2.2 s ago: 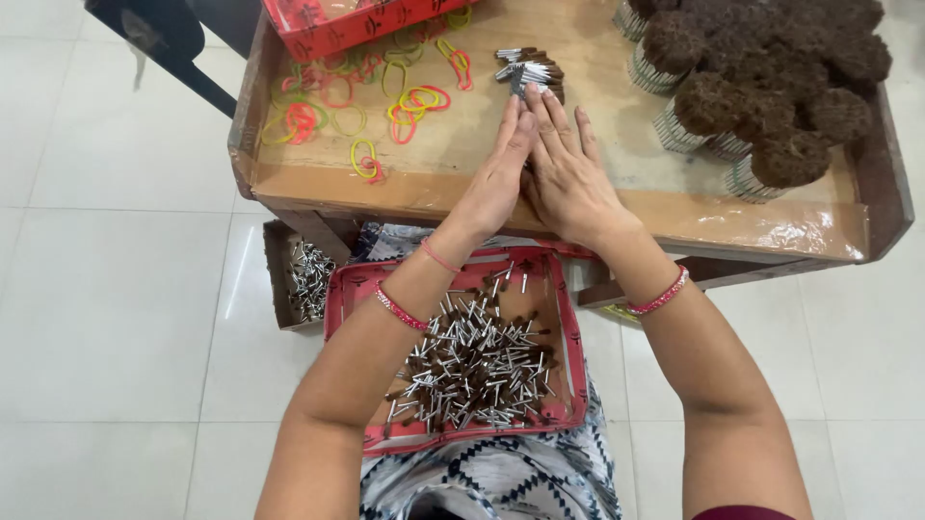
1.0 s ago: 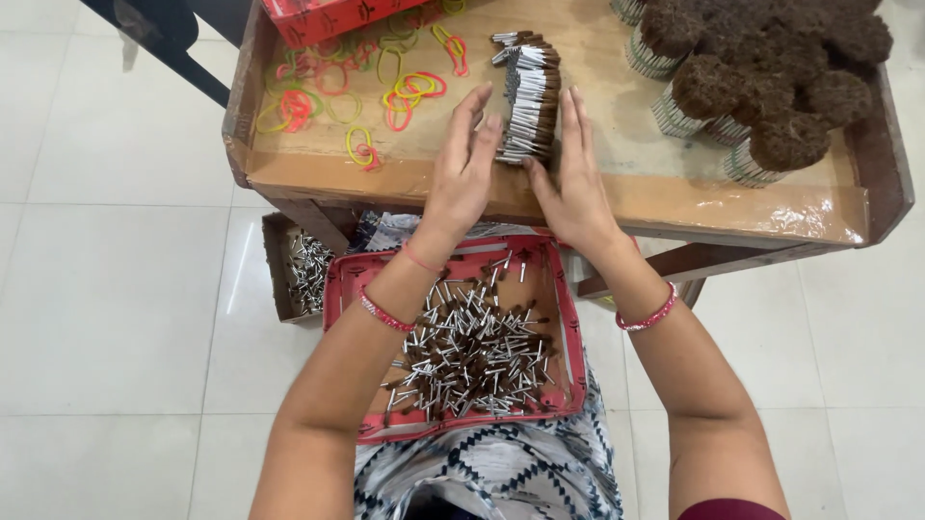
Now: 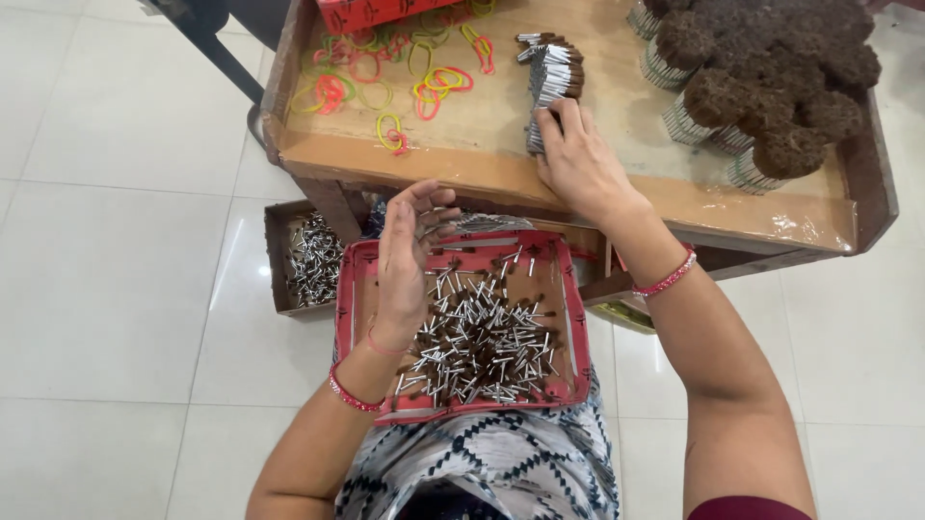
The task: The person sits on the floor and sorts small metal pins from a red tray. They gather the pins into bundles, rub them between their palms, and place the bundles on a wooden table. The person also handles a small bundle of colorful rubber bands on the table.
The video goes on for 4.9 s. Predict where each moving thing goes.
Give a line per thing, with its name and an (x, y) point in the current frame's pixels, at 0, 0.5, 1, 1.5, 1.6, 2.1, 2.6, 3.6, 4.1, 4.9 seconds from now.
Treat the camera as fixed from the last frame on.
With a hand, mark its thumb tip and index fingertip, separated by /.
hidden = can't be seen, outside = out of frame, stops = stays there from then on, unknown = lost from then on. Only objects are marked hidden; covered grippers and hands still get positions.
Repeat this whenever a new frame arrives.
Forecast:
bundle of metal pins with brown bristle tips: (539, 133) (539, 129) (573, 120) (549, 165) (512, 251) (482, 344) (477, 299) (485, 306) (496, 312) (495, 308)
left hand: (400, 204)/(432, 185) (379, 254)/(417, 250) (417, 261)/(430, 256) (434, 275)/(436, 260) (474, 300)/(449, 236) (494, 362)/(514, 316) (443, 262)/(471, 247) (494, 262)/(500, 235) (504, 276)/(504, 249) (494, 259)/(490, 231)
right hand: (542, 158)/(542, 106) (538, 157)/(549, 117) (559, 127)/(565, 109) (527, 175)/(527, 159) (497, 254)/(485, 239) (475, 324)/(467, 301) (501, 273)/(477, 269) (503, 276)/(480, 264) (511, 275)/(488, 272) (507, 272)/(487, 259)

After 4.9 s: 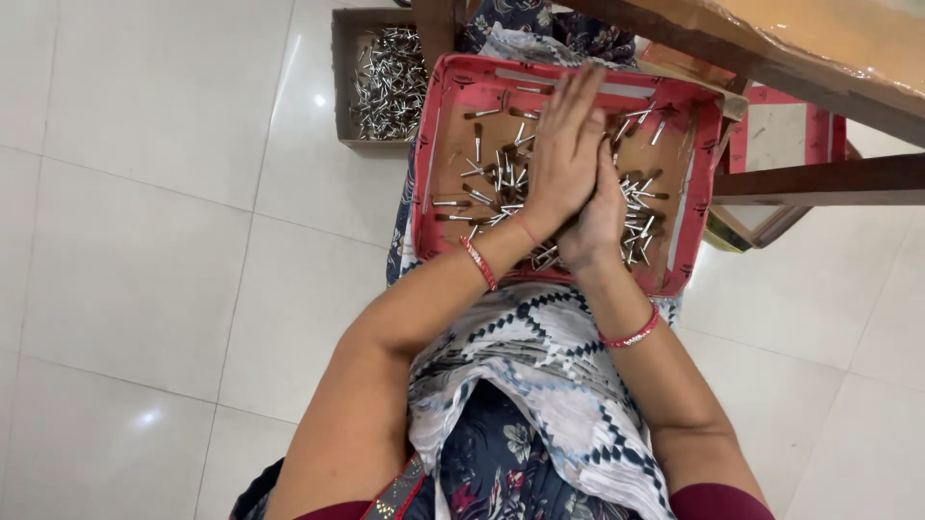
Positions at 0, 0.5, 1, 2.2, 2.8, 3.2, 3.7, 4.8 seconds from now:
bundle of metal pins with brown bristle tips: (581, 188) (583, 190) (581, 192) (605, 185) (592, 182) (615, 181) (613, 176) (586, 182)
left hand: (608, 123)/(614, 82) (613, 133)/(620, 91) (615, 146)/(624, 104) (632, 159)/(641, 119) (629, 147)/(640, 108) (655, 133)/(669, 117) (594, 204)/(595, 180) (563, 124)/(584, 94)
right hand: (612, 146)/(586, 123) (611, 152)/(583, 128) (614, 156)/(587, 134) (635, 149)/(608, 120) (630, 148)/(606, 114) (633, 164)/(609, 130) (653, 152)/(644, 121) (622, 157)/(598, 142)

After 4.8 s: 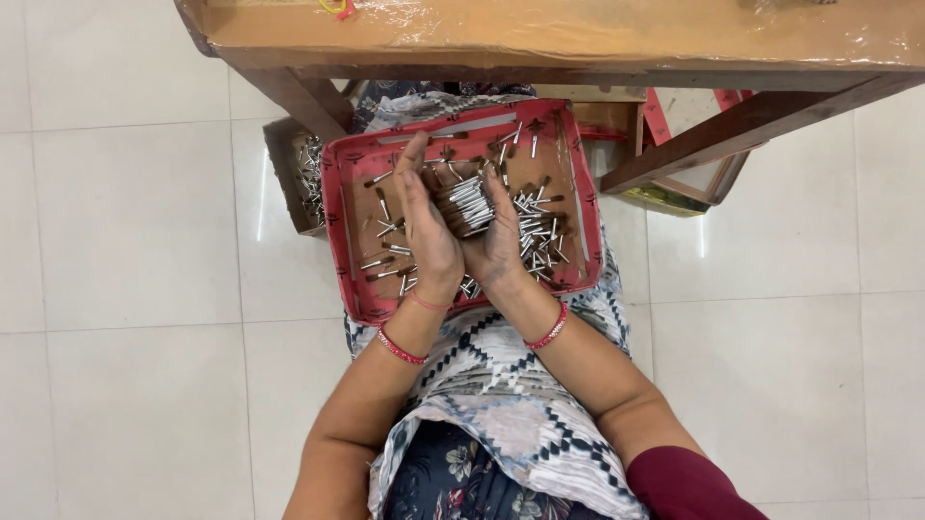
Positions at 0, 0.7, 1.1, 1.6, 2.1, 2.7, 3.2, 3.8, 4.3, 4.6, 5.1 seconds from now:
bundle of metal pins with brown bristle tips: (464, 207) (476, 202) (506, 210) (505, 208) (504, 208) (487, 192) (479, 189) (463, 196) (480, 205) (490, 190) (484, 192)
left hand: (405, 174)/(424, 139) (483, 163)/(484, 127) (502, 172)/(498, 128) (496, 167)/(490, 128) (491, 166)/(486, 126) (491, 154)/(487, 115) (482, 158)/(477, 119) (455, 140)/(448, 106) (485, 163)/(479, 122) (475, 139)/(481, 112) (462, 221)/(456, 211)
right hand: (492, 171)/(464, 168) (494, 171)/(468, 157) (513, 164)/(482, 128) (507, 166)/(478, 131) (507, 158)/(477, 128) (496, 154)/(472, 126) (485, 148)/(463, 125) (474, 147)/(448, 134) (494, 163)/(461, 147) (512, 161)/(477, 146) (506, 158)/(486, 139)

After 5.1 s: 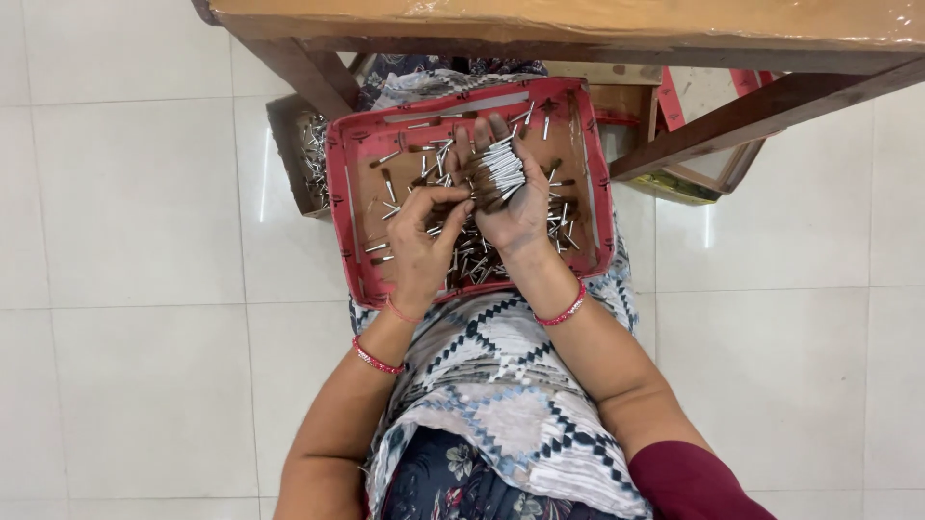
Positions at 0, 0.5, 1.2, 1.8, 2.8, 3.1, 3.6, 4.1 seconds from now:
bundle of metal pins with brown bristle tips: (493, 175) (487, 176) (484, 178) (472, 187) (475, 190) (475, 187) (458, 197) (465, 189)
left hand: (469, 205)/(464, 194) (467, 204)/(460, 200) (468, 205)/(461, 204) (417, 175)/(421, 146) (454, 219)/(442, 204) (428, 217)/(422, 207) (428, 172)/(427, 142) (462, 159)/(456, 120)
right hand: (517, 140)/(498, 119) (515, 141)/(483, 130) (516, 141)/(480, 138) (514, 144)/(477, 148) (509, 149)/(473, 154) (508, 153)/(468, 149) (480, 163)/(454, 155) (491, 165)/(452, 150)

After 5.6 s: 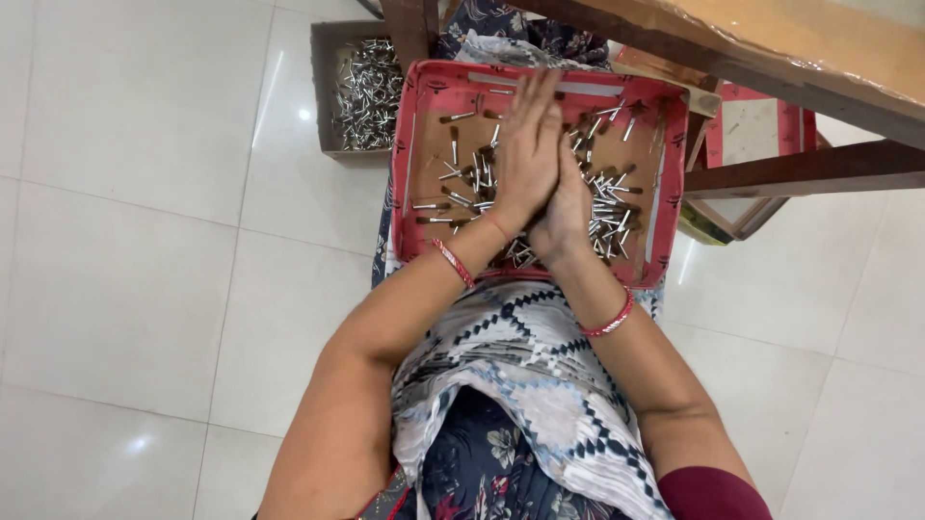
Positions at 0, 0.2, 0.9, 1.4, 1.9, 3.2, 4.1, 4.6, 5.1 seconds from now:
bundle of metal pins with brown bristle tips: (545, 176) (558, 183) (567, 187) (562, 170) (553, 166) (534, 176) (532, 172) (519, 179) (520, 183)
left hand: (570, 130)/(576, 89) (578, 141)/(583, 98) (583, 157)/(587, 114) (582, 130)/(589, 84) (560, 114)/(578, 84) (503, 162)/(500, 127) (523, 204)/(514, 191) (491, 165)/(485, 143) (500, 142)/(508, 103)
right hand: (571, 140)/(543, 128) (582, 137)/(554, 105) (596, 139)/(569, 100) (586, 135)/(552, 86) (592, 134)/(567, 98) (579, 146)/(541, 134) (574, 153)/(535, 132) (554, 153)/(526, 142) (548, 154)/(507, 133)

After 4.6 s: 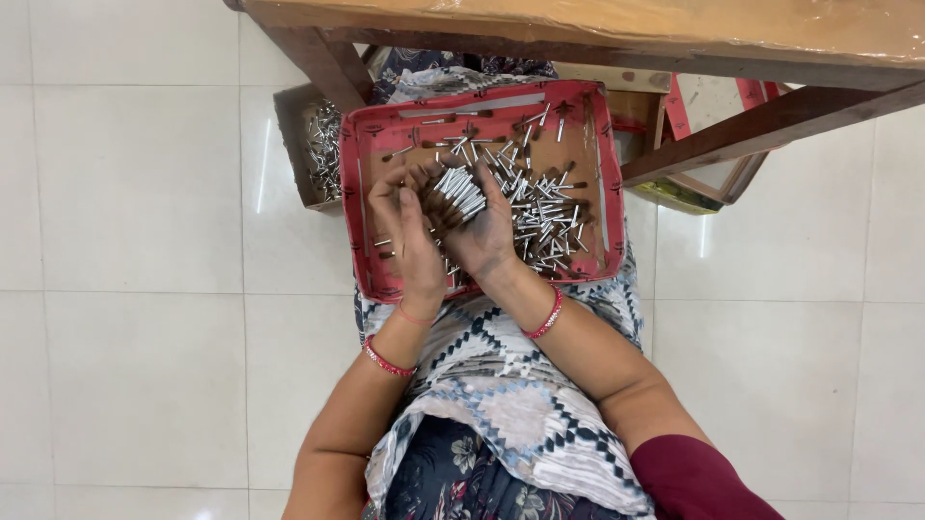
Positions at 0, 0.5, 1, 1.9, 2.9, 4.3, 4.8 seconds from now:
bundle of metal pins with brown bristle tips: (452, 196) (452, 200) (477, 185) (462, 169) (475, 183) (503, 179) (503, 184)
left hand: (416, 193)/(409, 173) (409, 172)/(413, 133) (469, 152)/(468, 112) (462, 131)/(459, 91) (473, 147)/(473, 109) (501, 147)/(500, 112) (500, 157)/(501, 121)
right hand: (483, 163)/(451, 160) (477, 166)/(432, 157) (495, 126)/(451, 106) (484, 114)/(436, 105) (506, 129)/(464, 122) (530, 131)/(481, 106) (527, 137)/(478, 113)

